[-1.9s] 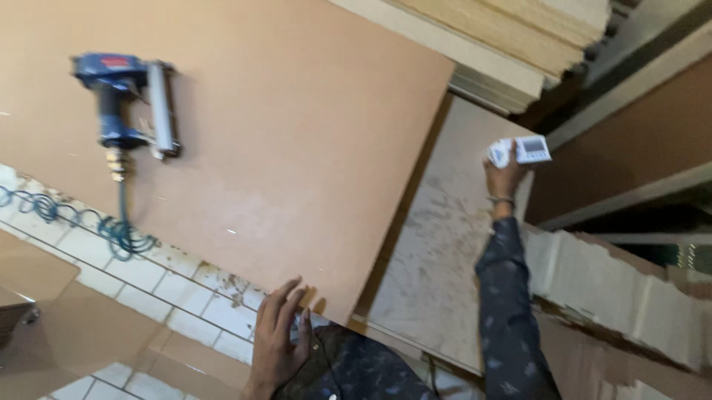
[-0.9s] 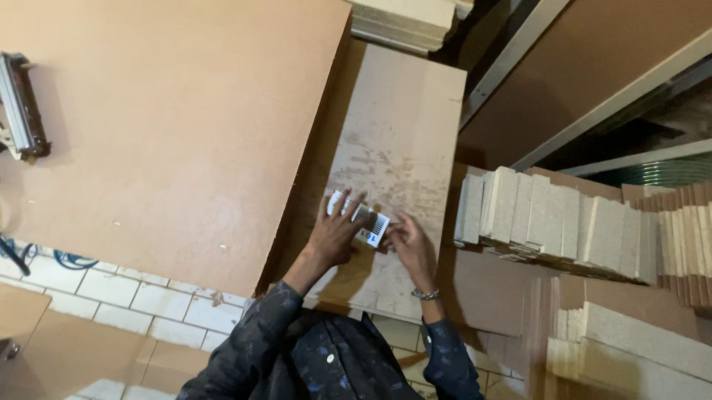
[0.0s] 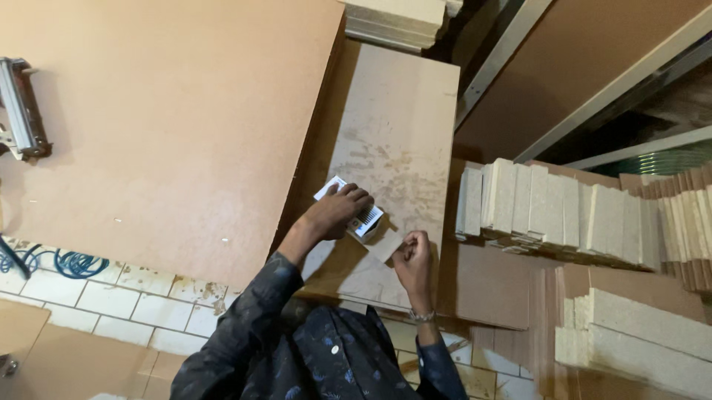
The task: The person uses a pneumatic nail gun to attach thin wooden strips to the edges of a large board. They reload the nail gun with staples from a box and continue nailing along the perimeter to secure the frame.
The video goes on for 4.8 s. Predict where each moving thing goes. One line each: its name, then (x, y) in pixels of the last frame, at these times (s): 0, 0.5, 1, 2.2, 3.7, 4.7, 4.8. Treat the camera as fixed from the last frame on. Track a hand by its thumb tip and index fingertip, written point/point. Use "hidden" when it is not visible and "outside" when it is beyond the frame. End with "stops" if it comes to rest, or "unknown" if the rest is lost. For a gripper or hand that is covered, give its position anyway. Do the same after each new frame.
metal staple strip: hidden hidden hidden hidden (424, 273) (374, 134) (369, 126)
bunch of metal staple strips: hidden hidden hidden hidden (403, 226) (370, 159) (370, 159)
left hand: (342, 225)/(371, 204) (343, 250)/(357, 210) (366, 254)/(356, 212) (340, 248)/(345, 213) (354, 248)/(353, 215) (362, 251)/(382, 225) (362, 250)/(382, 223)
right hand: (396, 246)/(404, 238) (373, 250)/(367, 241) (380, 245)/(383, 239) (362, 240)/(378, 220) (440, 277)/(447, 263) (380, 161)/(391, 138) (375, 154)/(388, 128)

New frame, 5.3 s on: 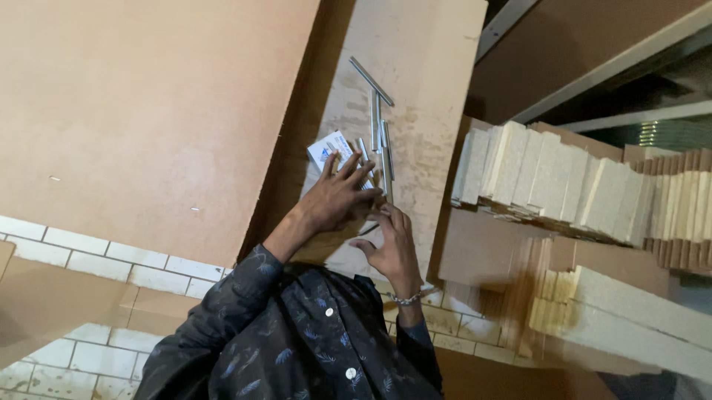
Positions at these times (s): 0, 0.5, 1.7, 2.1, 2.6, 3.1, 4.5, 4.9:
white and blue staple box: (339, 162) (338, 167) (338, 161) (333, 146) outside outside hidden hidden
metal staple strip: (372, 81) (372, 81) (372, 81) (372, 81) (372, 81) (334, 34) outside outside
left hand: (346, 220)/(378, 191) (351, 220)/(362, 178) (346, 204)/(354, 175) (295, 263)/(305, 221) (249, 240)/(242, 199) (198, 193)/(186, 156) outside outside
right hand: (356, 242)/(371, 219) (361, 220)/(380, 194) (348, 198)/(370, 174) (332, 168)/(351, 112) (389, 20)/outside (340, 27)/(353, 32) outside outside

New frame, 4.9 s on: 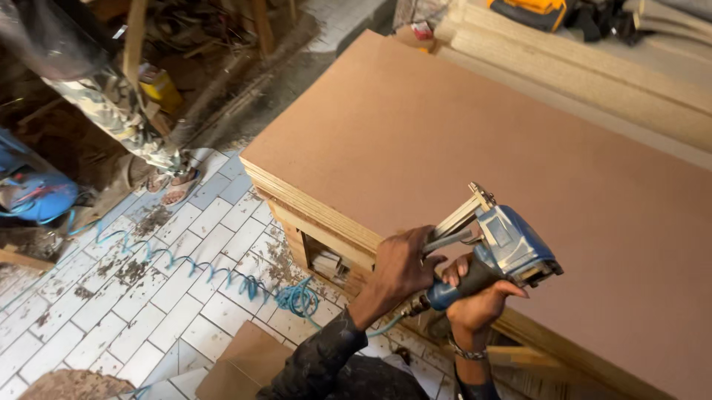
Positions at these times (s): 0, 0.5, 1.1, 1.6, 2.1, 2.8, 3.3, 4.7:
blue pneumatic nail gun: (487, 253) (499, 304) (517, 308) (520, 325) (504, 311) (439, 245) (389, 208) outside
metal staple strip: (447, 240) (455, 257) (512, 283) hidden hidden hidden hidden hidden
left hand: (444, 260)/(434, 231) (419, 271)/(439, 244) (502, 303)/(506, 274) (539, 282)/(536, 247) (529, 246)/(527, 243) (272, 166)/(266, 158) (264, 174)/(278, 171) (395, 219)/(385, 189)
right hand: (531, 290)/(476, 248) (554, 345)/(508, 289) (540, 331)/(503, 300) (551, 337)/(512, 309) (535, 326)/(514, 338) (460, 246)/(464, 287) (407, 214)/(414, 237) outside

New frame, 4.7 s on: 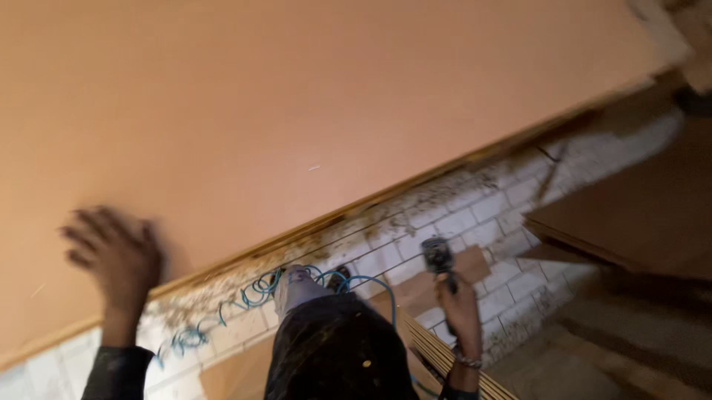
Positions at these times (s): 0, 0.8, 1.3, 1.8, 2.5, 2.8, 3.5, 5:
blue pneumatic nail gun: (439, 260) (524, 230) (605, 210) (660, 166) outside outside outside (524, 19)
left hand: (149, 229)/(100, 213) (573, 129)/(596, 85) (594, 64)/(603, 25) outside outside outside outside outside
right hand: (442, 274)/(440, 289) (528, 239)/(513, 251) (610, 192)/(588, 211) (675, 144)/(646, 167) outside outside outside outside/(533, 27)

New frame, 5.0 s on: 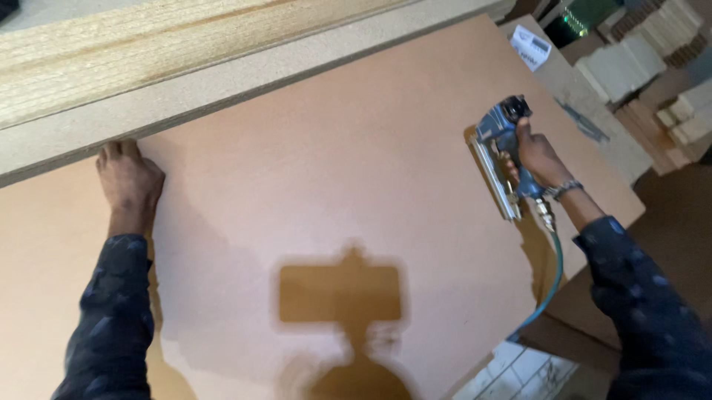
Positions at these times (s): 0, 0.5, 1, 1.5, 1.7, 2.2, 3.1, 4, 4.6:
blue pneumatic nail gun: (505, 153) (478, 55) (476, 56) (368, 90) (296, 119) (24, 214) outside outside (174, 314)
left hand: (144, 152)/(133, 142) (118, 172)/(118, 164) (121, 175)/(116, 168) (131, 165)/(121, 154) (145, 157)/(129, 146) (158, 380)/(169, 370) outside outside/(95, 396) outside
right hand: (525, 117)/(514, 160) (493, 8)/(482, 55) (491, 8)/(483, 53) (376, 51)/(388, 96) (307, 74)/(328, 117) (68, 136)/(136, 173) outside outside (260, 217)/(285, 205)

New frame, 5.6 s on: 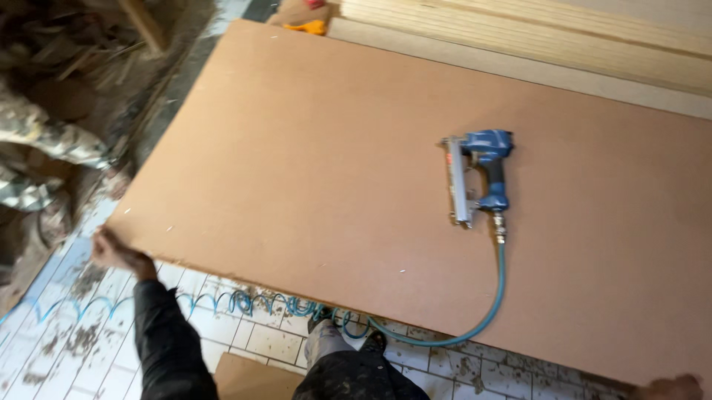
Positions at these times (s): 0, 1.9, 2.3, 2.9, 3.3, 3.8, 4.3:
curved wooden offcut: hidden outside (496, 78) (227, 143) (106, 131) (151, 122) (156, 130)

